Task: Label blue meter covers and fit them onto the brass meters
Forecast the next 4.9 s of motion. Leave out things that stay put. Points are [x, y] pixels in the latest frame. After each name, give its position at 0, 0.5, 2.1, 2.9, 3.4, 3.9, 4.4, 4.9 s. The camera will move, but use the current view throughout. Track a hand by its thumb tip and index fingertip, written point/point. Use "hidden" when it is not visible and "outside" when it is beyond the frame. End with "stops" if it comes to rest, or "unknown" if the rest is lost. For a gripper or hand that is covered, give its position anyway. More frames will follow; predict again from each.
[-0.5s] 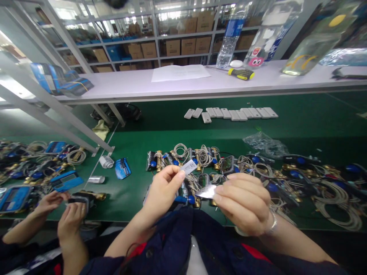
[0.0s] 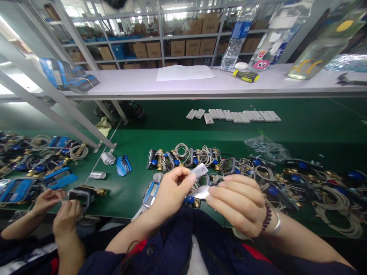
white barcode label: [199, 170] [197, 172] [206, 175] [200, 175] [210, 173] [219, 171] [213, 176] [191, 155]
silvery barcode label: [200, 192] [192, 206] [187, 193] [180, 193] [190, 186] [200, 181] [191, 194] [183, 185]
left hand: [196, 176]/[192, 182] [193, 180]/[190, 184] [207, 181]/[199, 183] [200, 182]/[190, 181] unknown
right hand: [219, 205]/[205, 207] [210, 218]/[198, 221] [228, 186]/[221, 185] [237, 167]/[238, 163] [354, 246]/[354, 246] outside [228, 170]/[222, 174] [190, 183]/[189, 189]

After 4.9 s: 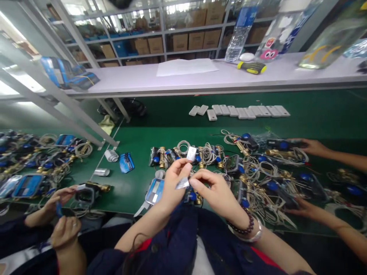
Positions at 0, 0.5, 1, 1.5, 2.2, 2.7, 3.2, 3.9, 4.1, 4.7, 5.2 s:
blue meter cover: [178, 196] [175, 196] [192, 184] [192, 179] [194, 226] [193, 221] [218, 176] [225, 182] [222, 181] [201, 177] [179, 179]
white barcode label: [192, 153] [173, 148] [162, 149] [155, 149] [167, 150] [170, 150] [166, 145] [170, 151] [167, 152] [157, 156] [164, 166]
silvery barcode label: [183, 183] [209, 161] [211, 151] [224, 152] [197, 172] [197, 174] [196, 176] [195, 179] [200, 192] [207, 209] [210, 216]
left hand: [191, 165]/[191, 162] [175, 157]/[174, 156] [167, 159]/[165, 156] [173, 177]/[162, 156] [179, 198]/[176, 159] [177, 184]/[175, 158] [190, 177]/[173, 152] [191, 185]/[176, 157] [189, 186]/[173, 158] [175, 181]/[160, 161] [175, 180]/[165, 170]
right hand: [189, 181]/[189, 187] [209, 169]/[209, 168] [202, 180]/[209, 157] [222, 161]/[223, 159] [201, 173]/[207, 149] [203, 170]/[206, 153] [252, 161]/[218, 146] [281, 174]/[219, 156] [227, 193]/[220, 153] [223, 182]/[231, 155] [209, 214]/[213, 209]

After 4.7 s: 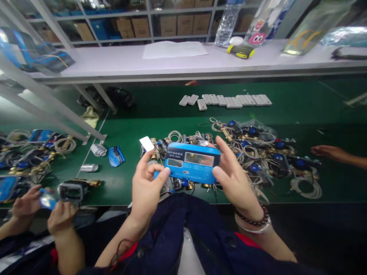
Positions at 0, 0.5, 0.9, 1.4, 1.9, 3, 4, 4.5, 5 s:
blue meter cover: [192, 163] [175, 166] [180, 185] [189, 210] [200, 214] [207, 197] [207, 196] [206, 196] [207, 211]
white barcode label: [147, 144] [156, 156] [162, 179] [170, 207] [179, 207] hidden hidden hidden [165, 206]
silvery barcode label: [199, 193] [201, 199] [201, 199] [200, 199] [204, 198] hidden hidden hidden [199, 211]
left hand: [167, 167]/[150, 149] [167, 168]/[156, 160] [174, 189]/[162, 179] [184, 217]/[169, 209] [194, 221]/[181, 211] [197, 195]/[195, 187] [198, 195]/[196, 186] [203, 196]/[194, 185] [178, 218]/[168, 209]
right hand: [214, 164]/[221, 138] [201, 197]/[204, 193] [202, 198]/[208, 190] [201, 198]/[202, 192] [215, 205]/[209, 206] [214, 198]/[212, 193] [213, 197]/[213, 192] [212, 197]/[213, 190] [214, 216]/[213, 206]

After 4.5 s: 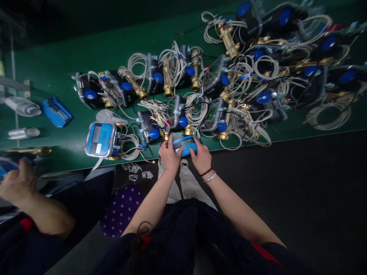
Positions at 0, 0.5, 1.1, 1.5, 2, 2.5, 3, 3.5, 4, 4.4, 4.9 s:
blue meter cover: [185, 146] [178, 166] [159, 139] [152, 100] [133, 93] [154, 111] [150, 129] [146, 143] stops
white barcode label: hidden [124, 169] [98, 160] [53, 148] hidden hidden hidden hidden hidden hidden hidden
silvery barcode label: hidden [168, 167] hidden hidden hidden hidden [144, 138] [144, 151] stops
brass meter with cable: [150, 127] [150, 127] [150, 127] [150, 127] [149, 137] [153, 136] [155, 142] [162, 142] [165, 144] [165, 145] [162, 146]
left hand: [181, 146]/[170, 136] [143, 178]/[129, 170] [93, 174]/[106, 168] [68, 163]/[73, 152] [133, 162]/[125, 146] [146, 158]/[123, 139] [142, 157]/[123, 143] [136, 155]/[124, 147] [134, 154]/[125, 148] [133, 152]/[123, 147] [132, 151]/[122, 147]
right hand: [191, 147]/[193, 139] [186, 171]/[187, 159] [177, 148]/[181, 144] [137, 121]/[155, 93] [142, 125]/[135, 104] [145, 133]/[159, 114] [157, 117]/[163, 112] [149, 130]/[152, 128] [151, 131]/[154, 129] stops

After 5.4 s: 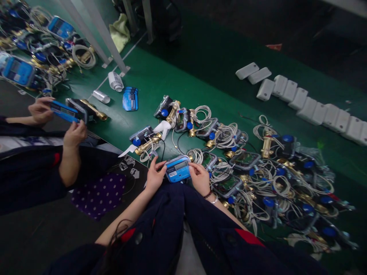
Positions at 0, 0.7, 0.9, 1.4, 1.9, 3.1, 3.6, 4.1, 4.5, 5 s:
blue meter cover: [178, 169] [178, 169] [178, 169] [180, 167] [181, 167] [184, 176] [206, 208] [202, 229] [185, 218] [176, 162]
white barcode label: hidden hidden hidden hidden hidden [152, 153] [145, 158] [134, 175] [134, 168] [163, 142]
silvery barcode label: [173, 173] [173, 173] [172, 173] [173, 173] hidden [172, 180] [185, 203] [177, 222] [164, 213] [170, 160]
brass meter with cable: [178, 171] [178, 171] [178, 171] [180, 169] [181, 170] [184, 181] [206, 227] [200, 238] [183, 231] [174, 166]
left hand: [166, 166]/[159, 156] [165, 166]/[158, 155] [166, 167]/[158, 155] [178, 178]/[168, 157] [180, 179]/[170, 156] [174, 202]/[162, 156] [177, 251]/[152, 157] outside/[155, 173] [146, 248]/[150, 170] [167, 163]/[167, 145]
right hand: [190, 167]/[187, 165] [191, 165]/[187, 164] [191, 165]/[186, 163] [182, 172]/[185, 152] [185, 177]/[184, 153] [203, 169]/[196, 152] unknown

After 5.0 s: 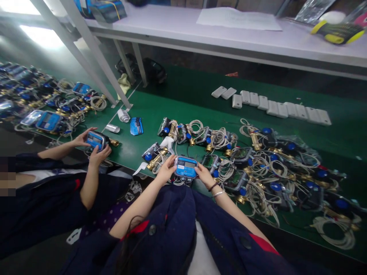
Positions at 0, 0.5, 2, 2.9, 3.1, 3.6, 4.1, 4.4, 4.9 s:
blue meter cover: [186, 167] [182, 170] [185, 173] [183, 171] [182, 171] [184, 173] [184, 174] [184, 174] [189, 176]
right hand: [194, 166]/[191, 161] [181, 163]/[177, 160] [179, 164]/[180, 163] [182, 163]/[178, 162] [181, 164]/[178, 163] [179, 163]/[180, 163] [181, 164]/[181, 165] [184, 167]/[182, 169] [192, 175]/[192, 178]

